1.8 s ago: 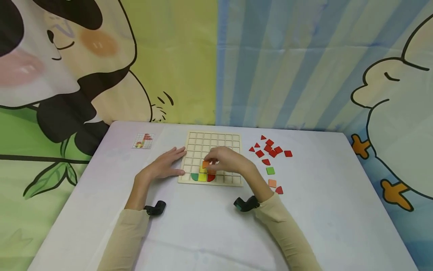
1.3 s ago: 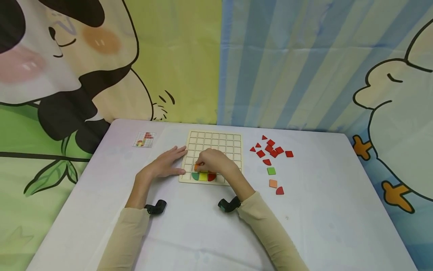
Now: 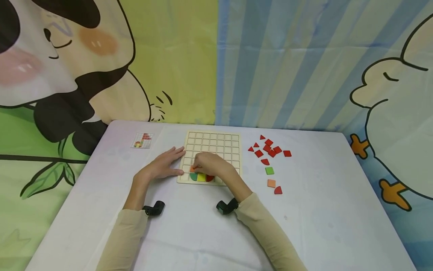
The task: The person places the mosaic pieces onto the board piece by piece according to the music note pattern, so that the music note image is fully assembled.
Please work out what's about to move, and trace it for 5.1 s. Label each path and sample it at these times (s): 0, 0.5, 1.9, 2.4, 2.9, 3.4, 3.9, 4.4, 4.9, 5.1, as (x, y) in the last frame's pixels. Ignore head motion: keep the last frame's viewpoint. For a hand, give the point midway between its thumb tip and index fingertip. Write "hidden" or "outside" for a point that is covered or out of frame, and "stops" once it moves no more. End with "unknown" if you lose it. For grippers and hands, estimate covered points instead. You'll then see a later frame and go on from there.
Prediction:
red quarter-circle tile: (265, 162) (265, 162) (265, 162) (265, 162) (265, 162) (264, 161) (263, 154) (230, 146) (218, 149) (217, 150)
right hand: (191, 170) (236, 136) (285, 144) (289, 151) (265, 160) (264, 163) (260, 156) (228, 146) (216, 149) (215, 149)

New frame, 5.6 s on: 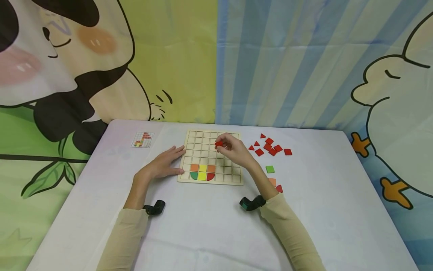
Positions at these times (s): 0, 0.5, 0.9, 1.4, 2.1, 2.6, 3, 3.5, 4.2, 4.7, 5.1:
red quarter-circle tile: (219, 144) (218, 142) (200, 150) (196, 159) stops
right hand: (214, 146) (216, 142) (199, 148) (193, 157) (192, 160) (191, 162) (226, 137) (253, 126) (270, 128) (270, 139) (281, 143)

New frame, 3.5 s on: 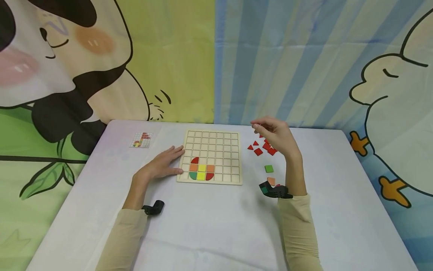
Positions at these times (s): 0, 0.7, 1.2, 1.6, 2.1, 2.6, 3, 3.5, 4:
right hand: (252, 126) (268, 127) (269, 139) (279, 143) (276, 143) (273, 151) (279, 185) (277, 190) (278, 191)

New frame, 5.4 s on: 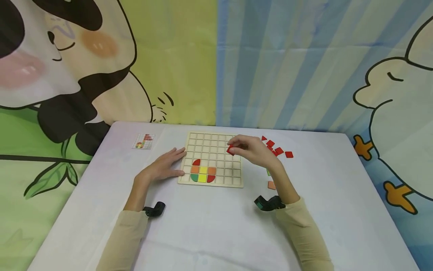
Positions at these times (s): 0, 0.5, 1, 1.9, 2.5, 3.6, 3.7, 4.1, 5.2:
red quarter-circle tile: (231, 151) (205, 158) (204, 162) stops
light green square tile: (269, 172) (269, 172) (269, 172) (269, 172) (269, 172) (269, 172) (269, 172) (271, 172) (242, 147)
right hand: (227, 150) (201, 155) (201, 162) (202, 164) (261, 162) (272, 171) (270, 172) (269, 173) (240, 149)

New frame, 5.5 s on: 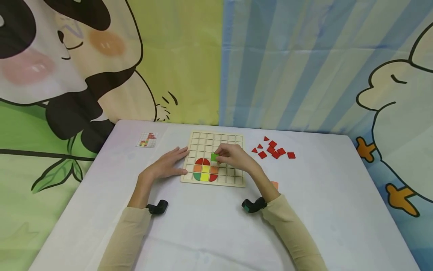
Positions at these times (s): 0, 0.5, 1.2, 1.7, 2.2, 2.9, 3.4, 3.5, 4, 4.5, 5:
right hand: (214, 158) (215, 161) (213, 163) (214, 164) (219, 159) (259, 141) (255, 152) (258, 160) (272, 178) (274, 185) (272, 187)

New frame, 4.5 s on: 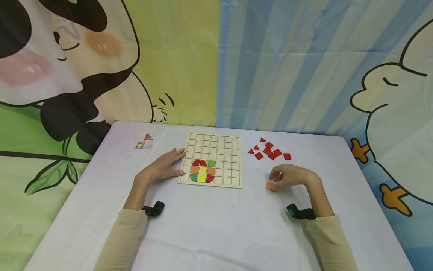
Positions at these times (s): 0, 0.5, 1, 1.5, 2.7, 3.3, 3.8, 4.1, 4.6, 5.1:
orange square tile: (270, 186) (270, 186) (269, 183) (241, 143) (212, 157) stops
right hand: (271, 186) (269, 187) (268, 185) (238, 145) (210, 157) (213, 160) (255, 141) (274, 148) (271, 158) (271, 156)

